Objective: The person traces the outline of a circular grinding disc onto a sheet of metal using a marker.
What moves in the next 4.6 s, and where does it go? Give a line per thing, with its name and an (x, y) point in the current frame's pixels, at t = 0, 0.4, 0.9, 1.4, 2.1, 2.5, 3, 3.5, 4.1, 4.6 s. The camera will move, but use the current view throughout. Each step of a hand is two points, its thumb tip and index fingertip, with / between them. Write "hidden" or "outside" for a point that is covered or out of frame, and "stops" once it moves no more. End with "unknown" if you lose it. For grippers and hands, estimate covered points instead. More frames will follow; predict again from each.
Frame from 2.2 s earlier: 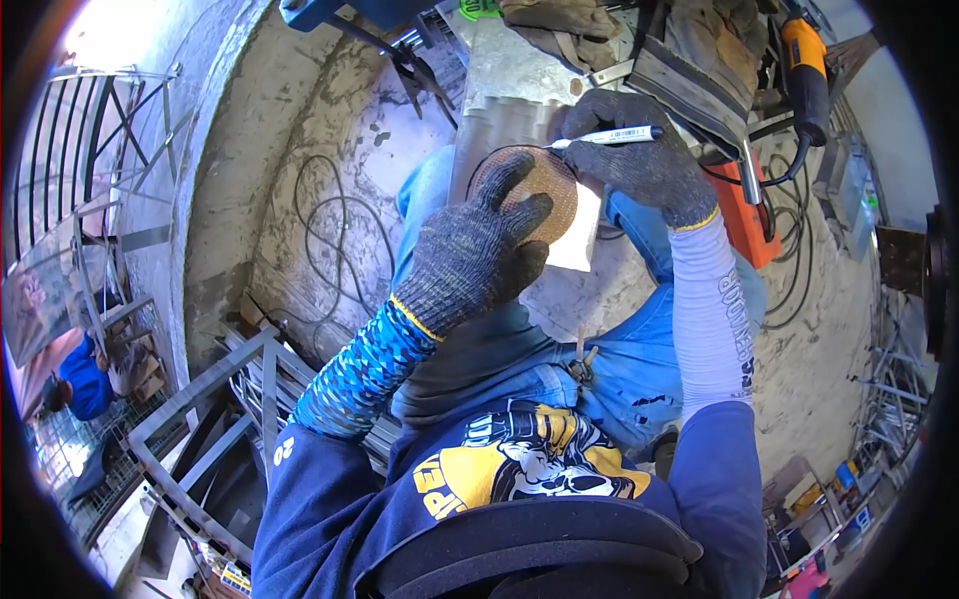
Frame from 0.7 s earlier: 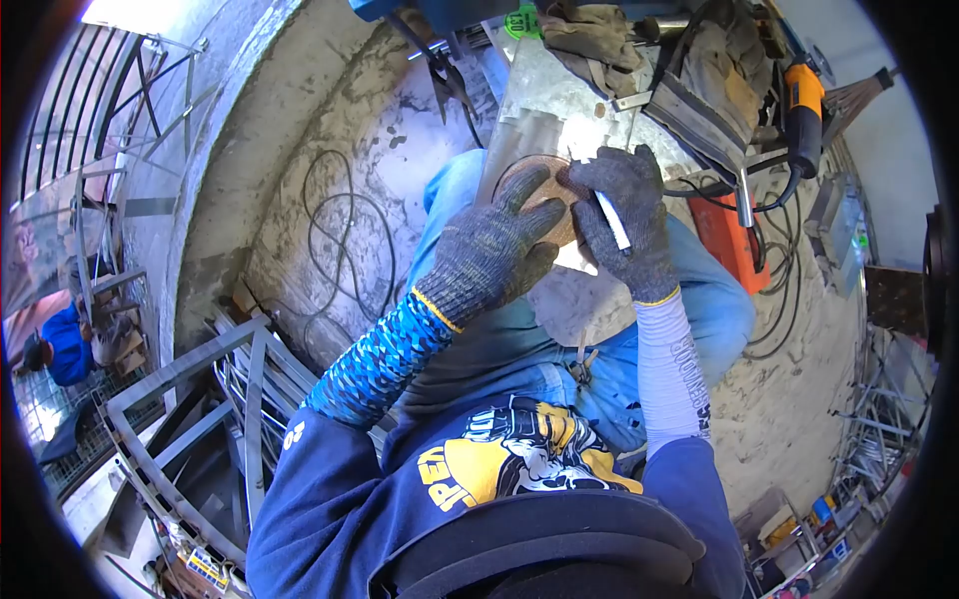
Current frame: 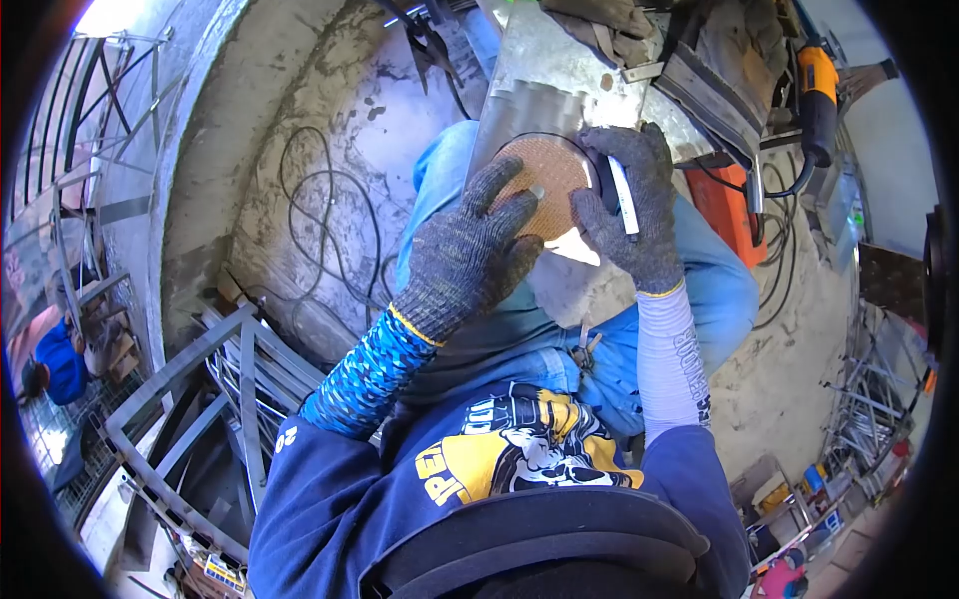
white marker pen: (620, 189) (621, 192) (621, 187) (621, 187) (623, 187) (622, 190) (621, 187) (620, 187) (616, 138) (542, 102)
left hand: (531, 248)/(534, 201) (532, 250)/(536, 199) (534, 248)/(538, 198) (535, 247)/(538, 198) (541, 246)/(549, 198) (537, 244)/(551, 199) (541, 239)/(565, 194) (542, 233)/(570, 191) (540, 243)/(572, 199) (541, 240)/(562, 199)
right hand: (577, 193)/(593, 141) (577, 195)/(596, 144) (578, 191)/(594, 141) (581, 190)/(594, 141) (582, 188)/(594, 139) (576, 190)/(589, 141) (581, 187)/(590, 143) (579, 185)/(591, 143) (589, 130)/(578, 120) (513, 131)/(513, 120)

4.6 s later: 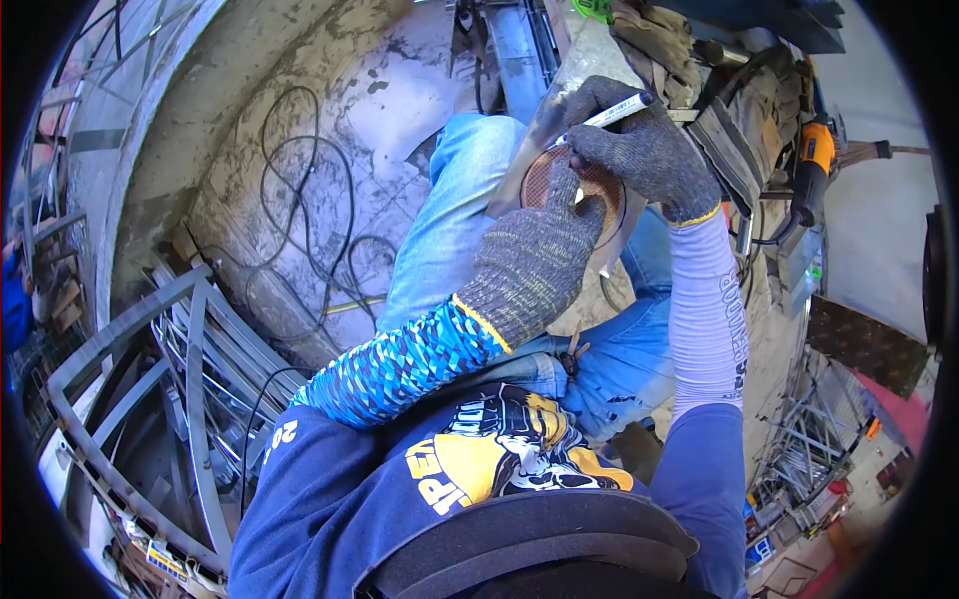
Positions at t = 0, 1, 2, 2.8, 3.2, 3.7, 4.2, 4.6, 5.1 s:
brown grinding disc: (572, 196) (573, 197) (571, 197) (571, 196) (570, 226) (573, 244) (573, 244) (553, 233) (555, 251)
white marker pen: (602, 118) (621, 113) (640, 121) (646, 120) (660, 164) (661, 162) (665, 168) (660, 185) (666, 218)
left hand: (559, 244)/(583, 208) (560, 251)/(597, 208) (556, 245)/(596, 207) (555, 243)/(596, 204) (548, 272)/(585, 239) (490, 227)/(466, 174) (519, 222)/(523, 193) (496, 174)/(502, 159) (496, 189)/(505, 172)
right hand: (571, 137)/(567, 127) (592, 136)/(588, 126) (609, 132)/(606, 131) (614, 125)/(610, 124) (640, 151)/(635, 124) (646, 157)/(637, 125) (648, 159)/(639, 135) (640, 177)/(645, 146) (649, 207)/(659, 175)

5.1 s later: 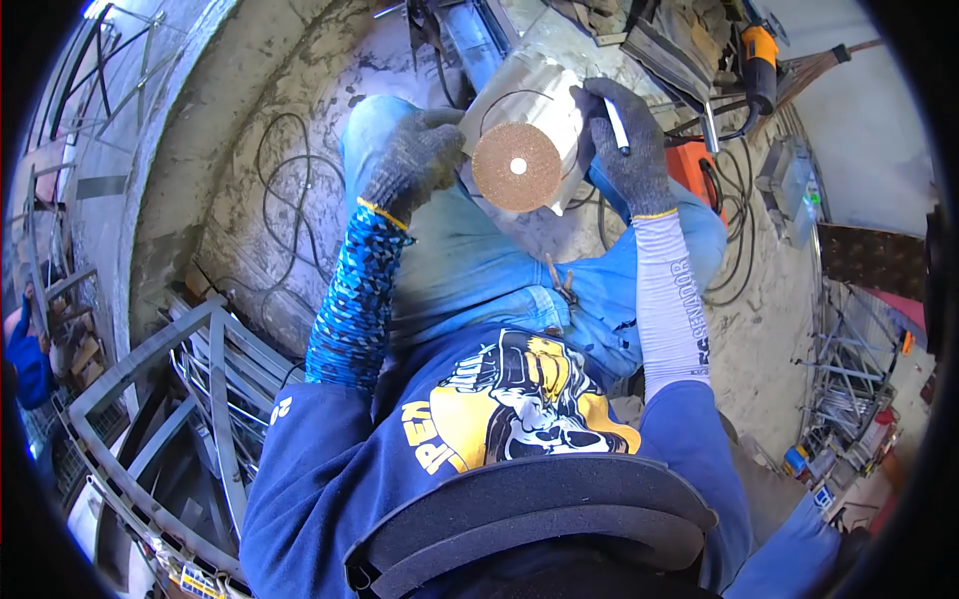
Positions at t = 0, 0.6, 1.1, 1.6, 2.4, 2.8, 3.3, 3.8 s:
brown grinding disc: (517, 166) (503, 127) (425, 99) (512, 105) (518, 101) stops
white marker pen: (614, 121) (621, 124) (619, 124) (608, 129) (569, 109) stops
shiny metal sheet: (527, 129) (527, 97) stops
left hand: (458, 132)/(467, 122) (473, 128)/(461, 134) (392, 116)/(391, 120) (485, 126)/(485, 140) (502, 101)/(509, 105) (505, 100)/(503, 92) (501, 97)/(503, 89) (507, 96)/(508, 85)
right hand: (596, 117)/(595, 86) (601, 114)/(603, 88) (603, 112)/(604, 90) (581, 117)/(588, 85) (537, 112)/(543, 76) stops

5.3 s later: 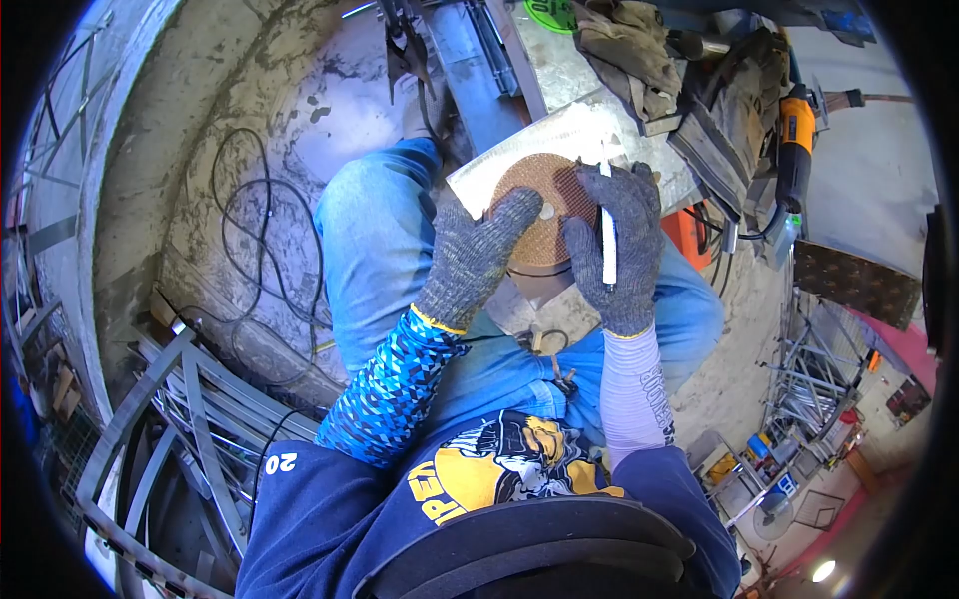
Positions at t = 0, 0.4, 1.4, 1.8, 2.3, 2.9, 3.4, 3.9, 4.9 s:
white marker pen: (608, 229) (607, 228) (587, 117) (590, 118) (590, 113) (633, 122) (608, 97) (611, 181) (599, 197)
right hand: (573, 217)/(584, 178) (573, 217)/(585, 180) (541, 133)/(537, 127) (550, 125)/(549, 127) (549, 124)/(549, 131) (597, 118)/(591, 130) (569, 104)/(578, 125) (568, 176)/(558, 146) (554, 200)/(559, 160)

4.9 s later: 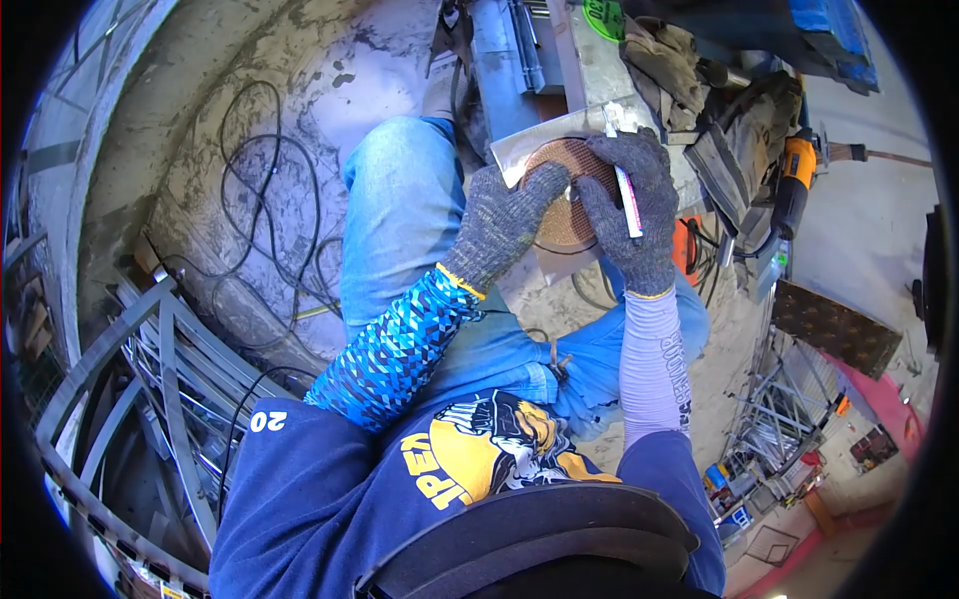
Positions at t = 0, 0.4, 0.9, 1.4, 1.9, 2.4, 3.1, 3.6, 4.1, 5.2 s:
brown grinding disc: (571, 193) (570, 192) (570, 191) (571, 193) (569, 192) (570, 193) (570, 192) (569, 192) (569, 195) (629, 211)
white marker pen: (625, 187) (624, 187) (624, 187) (623, 188) (652, 166) (588, 107) (585, 102) (626, 94) (596, 94) (669, 233)
left hand: (558, 173)/(556, 168) (560, 174)/(557, 170) (559, 170)/(557, 168) (559, 173)/(555, 169) (559, 170)/(556, 168) (560, 164)/(559, 156) (556, 167)/(560, 156) (559, 172)/(555, 166) (559, 172)/(555, 166) (511, 164)/(522, 172)
right hand: (582, 184)/(596, 148) (581, 183)/(595, 148) (582, 183)/(595, 149) (582, 182)/(594, 149) (618, 153)/(617, 127) (550, 123)/(540, 120) (546, 121)/(539, 121) (585, 99)/(576, 104) (558, 107)/(554, 105) (632, 223)/(660, 190)

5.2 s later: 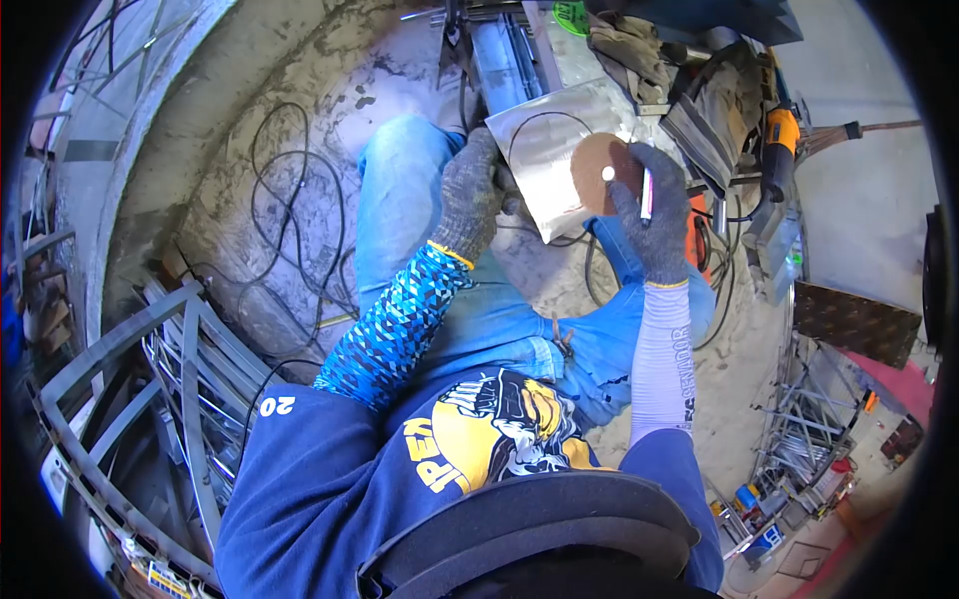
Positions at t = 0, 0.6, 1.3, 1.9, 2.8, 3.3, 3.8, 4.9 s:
brown grinding disc: (607, 174) (615, 164) (627, 166) (618, 161) (560, 148) stops
white marker pen: (647, 189) (650, 178) (659, 185) (644, 181) (586, 155) stops
left hand: (498, 140)/(510, 150) (556, 204)/(553, 206) (513, 182)/(521, 177) (509, 140)/(517, 135) (537, 153)/(538, 147) (533, 154)/(540, 145) (535, 148)/(538, 152) (534, 173)/(542, 156)
right hand: (612, 184)/(632, 150) (622, 171)/(645, 139) (632, 171)/(655, 147) (623, 165)/(636, 141) (569, 154)/(563, 117) unknown

